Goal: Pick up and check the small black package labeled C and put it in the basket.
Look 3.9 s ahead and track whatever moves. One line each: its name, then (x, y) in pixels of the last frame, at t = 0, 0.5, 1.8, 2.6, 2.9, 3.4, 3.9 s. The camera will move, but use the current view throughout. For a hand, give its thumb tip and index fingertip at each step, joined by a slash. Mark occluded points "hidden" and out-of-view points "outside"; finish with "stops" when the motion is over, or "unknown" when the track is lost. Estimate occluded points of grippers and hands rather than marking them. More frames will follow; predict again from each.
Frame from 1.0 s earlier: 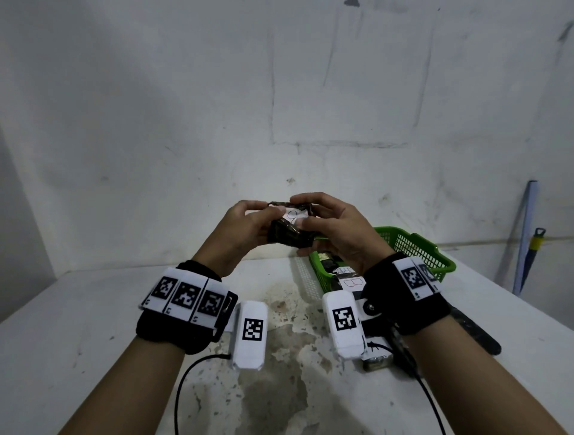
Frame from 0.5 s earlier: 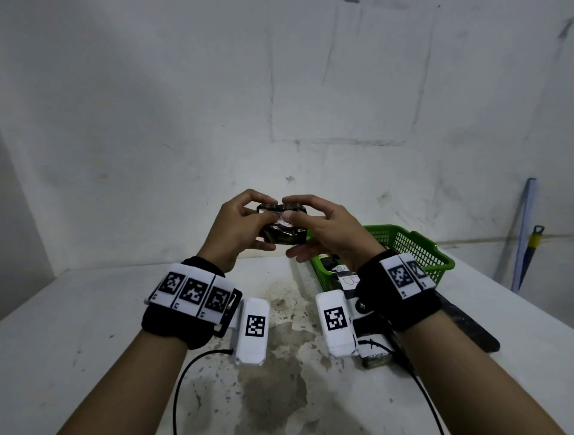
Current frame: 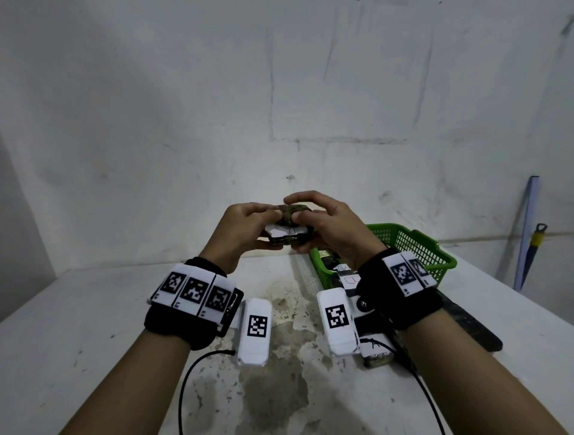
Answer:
left hand: (280, 212)/(281, 212) (283, 206)/(285, 206) (288, 203)/(288, 208) (283, 209)/(283, 209) (289, 207)/(286, 214) (284, 218)/(284, 217) (289, 223)/(287, 221)
right hand: (294, 216)/(285, 203) (291, 210)/(293, 208) (293, 214)/(288, 207) (296, 210)/(294, 205) (299, 214)/(304, 212) (303, 225)/(301, 205) (306, 214)/(309, 216)

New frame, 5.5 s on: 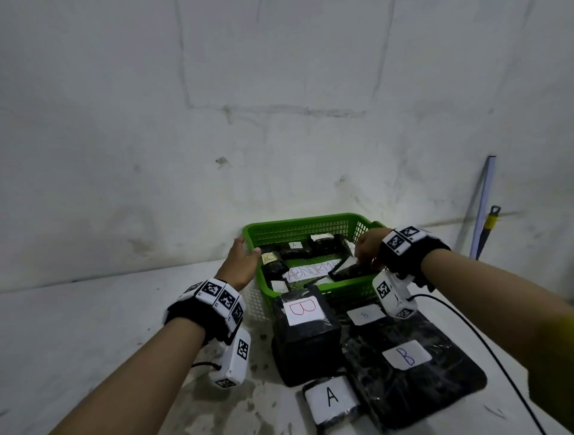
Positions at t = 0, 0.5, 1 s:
left hand: (258, 247)/(246, 235) (260, 253)/(245, 239) (254, 255)/(244, 252)

